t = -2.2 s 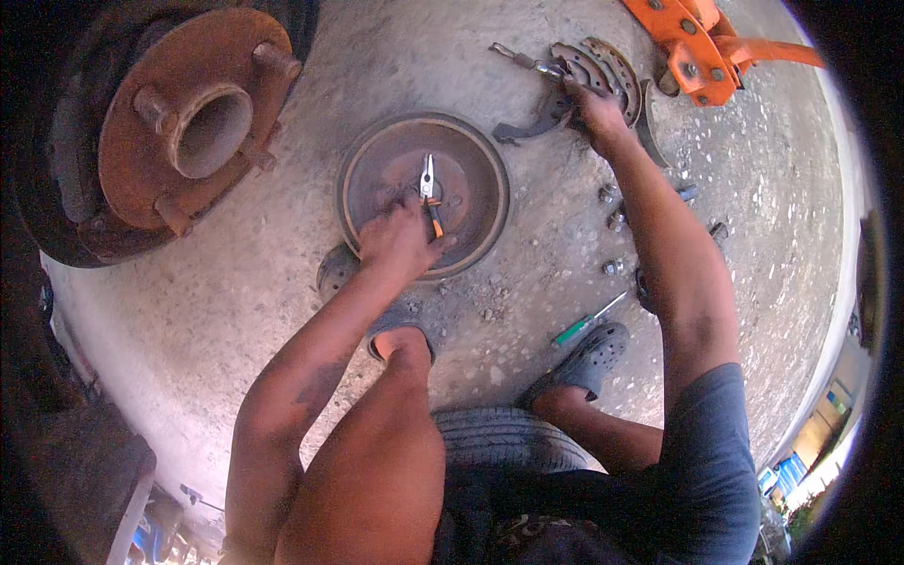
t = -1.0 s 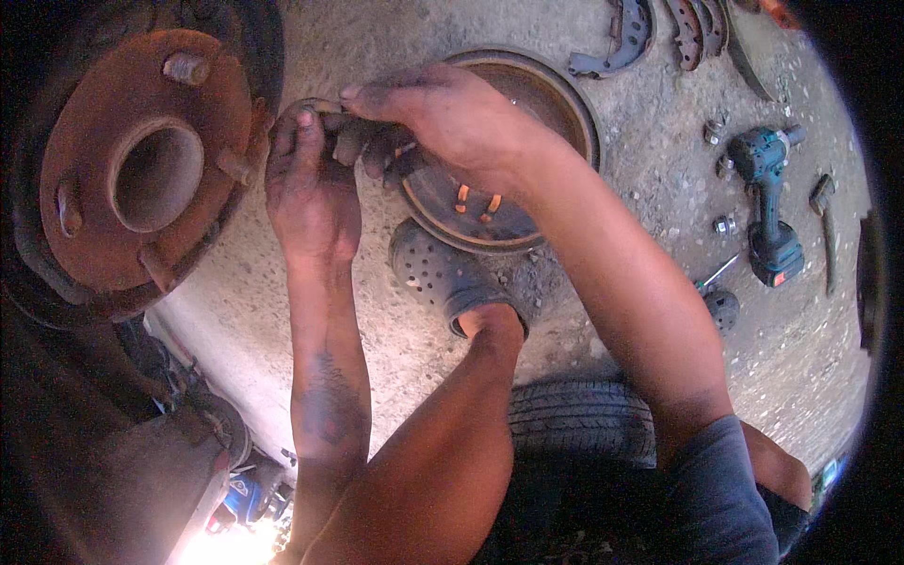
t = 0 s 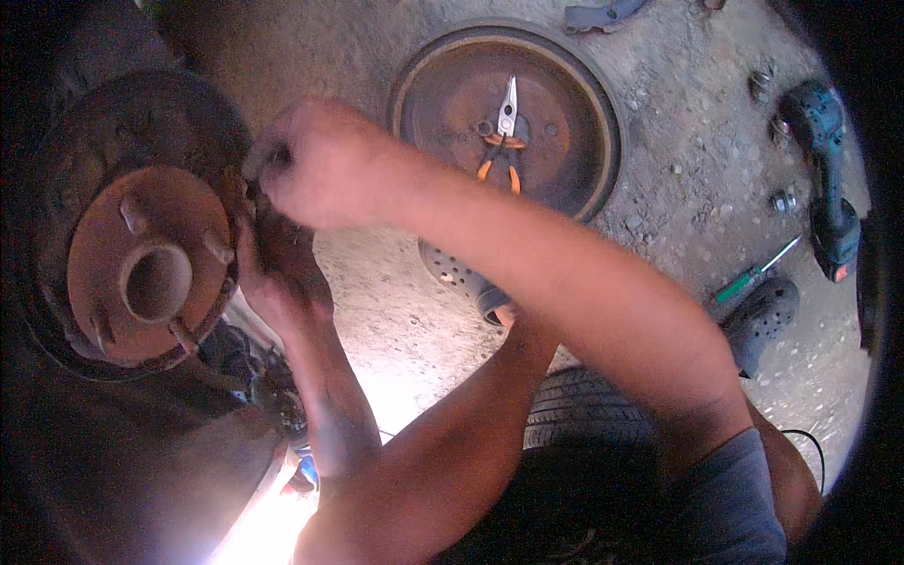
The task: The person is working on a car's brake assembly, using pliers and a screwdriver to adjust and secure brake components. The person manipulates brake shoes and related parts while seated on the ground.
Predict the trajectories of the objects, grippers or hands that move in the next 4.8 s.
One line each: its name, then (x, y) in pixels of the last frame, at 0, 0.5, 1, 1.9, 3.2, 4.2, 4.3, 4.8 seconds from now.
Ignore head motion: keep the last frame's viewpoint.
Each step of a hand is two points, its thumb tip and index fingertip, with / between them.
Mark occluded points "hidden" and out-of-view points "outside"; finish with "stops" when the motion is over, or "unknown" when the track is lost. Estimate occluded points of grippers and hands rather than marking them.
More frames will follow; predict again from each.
brake shoe with adjuster and spring: (610, 14) (610, 14) (610, 14) (610, 14) outside (252, 103) (225, 116) (260, 178)
small metal hold-down pin: (251, 198) hidden hidden hidden (326, 173) hidden hidden hidden
left hand: (240, 218)/(252, 180) (246, 235)/(259, 195) (265, 205)/(292, 171) (302, 198)/(305, 178) (278, 164)/(280, 146) (286, 143)/(277, 119) (283, 144)/(272, 117) (283, 158)/(274, 125)
right hand: (265, 176)/(265, 174) (257, 208)/(271, 206) (300, 148)/(306, 147) (247, 180)/(259, 158) outside (336, 149)/(386, 38) (310, 163)/(377, 48) (327, 206)/(364, 95)

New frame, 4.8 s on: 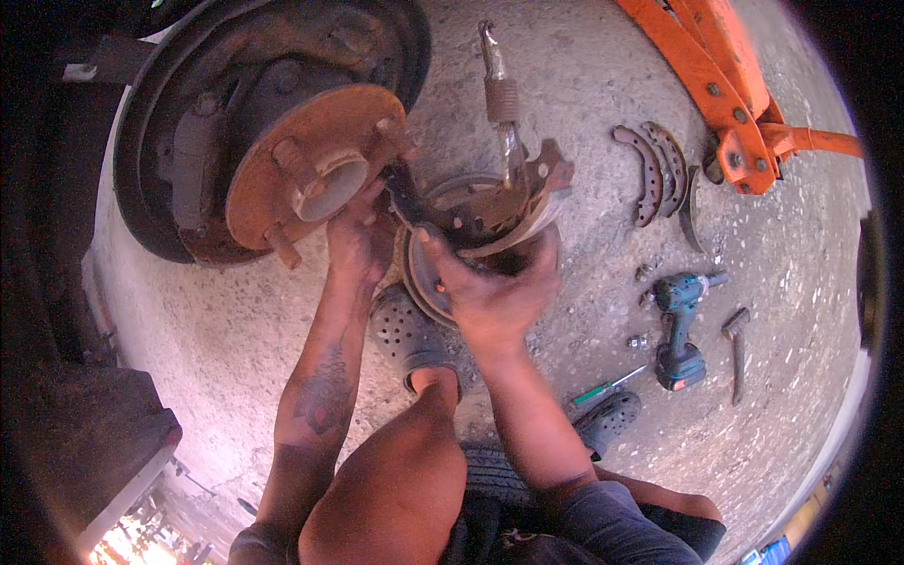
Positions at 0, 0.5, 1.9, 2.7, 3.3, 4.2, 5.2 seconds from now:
brake shoe with adjuster and spring: (506, 215) (545, 172) (489, 66) (471, 69) (467, 66) (469, 63) (437, 36)
left hand: (377, 180)/(373, 151) (405, 170)/(390, 145) (279, 37)/(317, 17) (290, 60)/(311, 43) (287, 67)/(303, 43) (299, 47)/(324, 25) (309, 5)/(316, 8)
right hand: (431, 237)/(504, 203) (495, 196)/(535, 164) (499, 92)/(490, 52) (489, 95)/(474, 54) (489, 93)/(465, 52) (487, 92)/(469, 50) (466, 66)/(456, 26)

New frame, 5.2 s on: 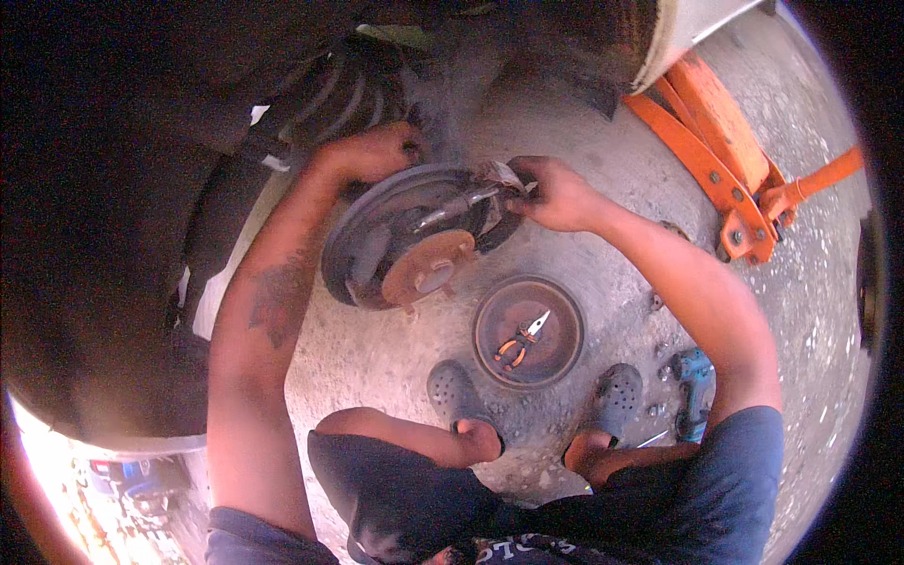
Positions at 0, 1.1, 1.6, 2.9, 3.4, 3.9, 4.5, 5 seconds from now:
brake shoe with adjuster and spring: (492, 191) (487, 188) (483, 188) (474, 182) (482, 183) (471, 187) (455, 188) (465, 191)
left hand: (419, 161)/(422, 159) (394, 294)/(412, 288) (429, 313)/(431, 305) (412, 316)/(392, 290) (413, 292)/(399, 265) (410, 288)/(406, 272) (403, 280)/(408, 270) (412, 317)/(392, 296)
right hand: (509, 207)/(505, 177) (500, 192)/(502, 164) (486, 196)/(493, 168) (492, 195)/(479, 161) (503, 193)/(489, 152) (498, 195)/(483, 159) (486, 200)/(464, 169) (493, 204)/(487, 170)

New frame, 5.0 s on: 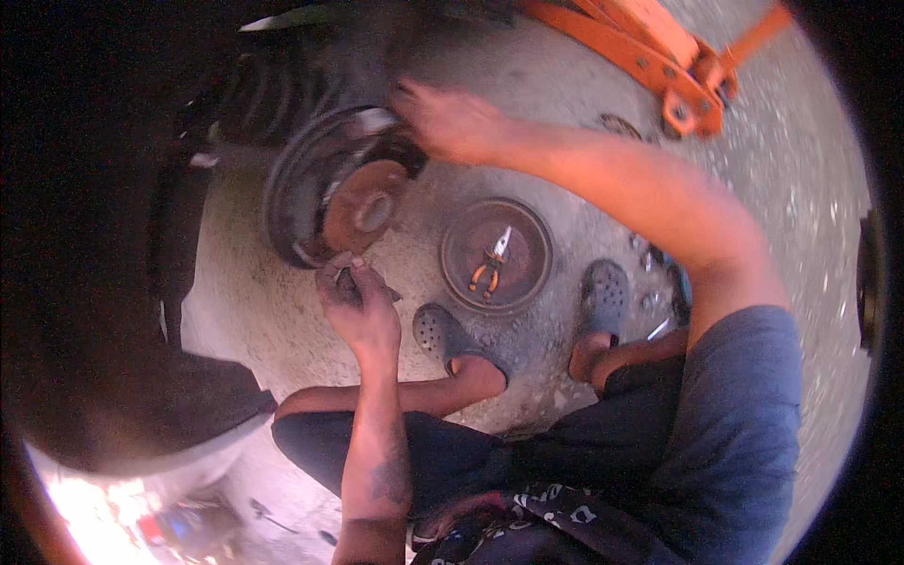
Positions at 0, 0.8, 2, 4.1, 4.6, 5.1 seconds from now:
brake shoe with adjuster and spring: (381, 127) (330, 145) (343, 147) (345, 139) (353, 132) (349, 131)
left hand: (365, 260)/(342, 248) (447, 253)/(426, 229) (330, 249)/(330, 243) (353, 151)/(335, 113) (356, 153)/(341, 114) (354, 149)/(341, 107)
right hand: (412, 131)/(397, 102) (375, 144)/(370, 140) (372, 147)/(364, 133) (362, 146)/(364, 99) (370, 94)/(365, 93) (358, 114)/(364, 115)

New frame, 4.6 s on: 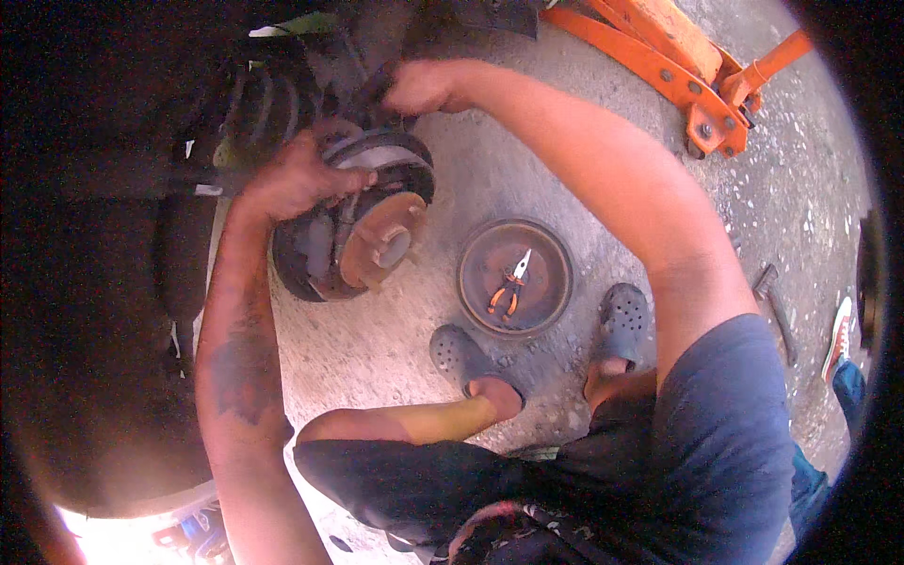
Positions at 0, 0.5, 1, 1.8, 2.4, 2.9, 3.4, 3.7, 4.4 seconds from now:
right hand: (383, 114)/(378, 112) (371, 131)/(378, 132) (363, 140)/(362, 141) (366, 141)/(366, 147) (359, 142)/(368, 142) (366, 141)/(371, 139) (355, 140)/(366, 134) (363, 139)/(374, 137) (366, 144)/(369, 144)

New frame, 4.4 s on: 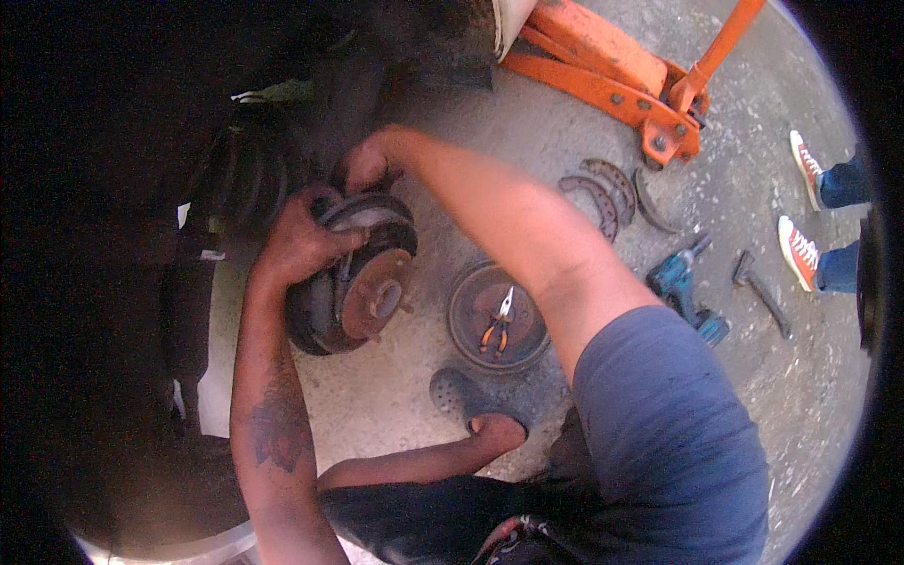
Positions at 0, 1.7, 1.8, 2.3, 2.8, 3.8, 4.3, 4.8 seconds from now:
brake shoe with adjuster and spring: (367, 222) (367, 223) (365, 223) (338, 227) (360, 225) (367, 213) (369, 213) (382, 214)
left hand: (359, 238)/(334, 198) (357, 241)/(330, 205) (353, 239)/(328, 203) (335, 240)/(313, 210) (340, 240)/(315, 208) (371, 238)/(358, 202) (374, 231)/(361, 208) (375, 233)/(359, 213)
right hand: (350, 206)/(353, 206) (333, 204)/(330, 201) (328, 206)/(325, 201) (312, 209)/(305, 205) (302, 193)/(307, 215) (381, 223)/(371, 200) (381, 223)/(375, 198) (406, 228)/(379, 207)

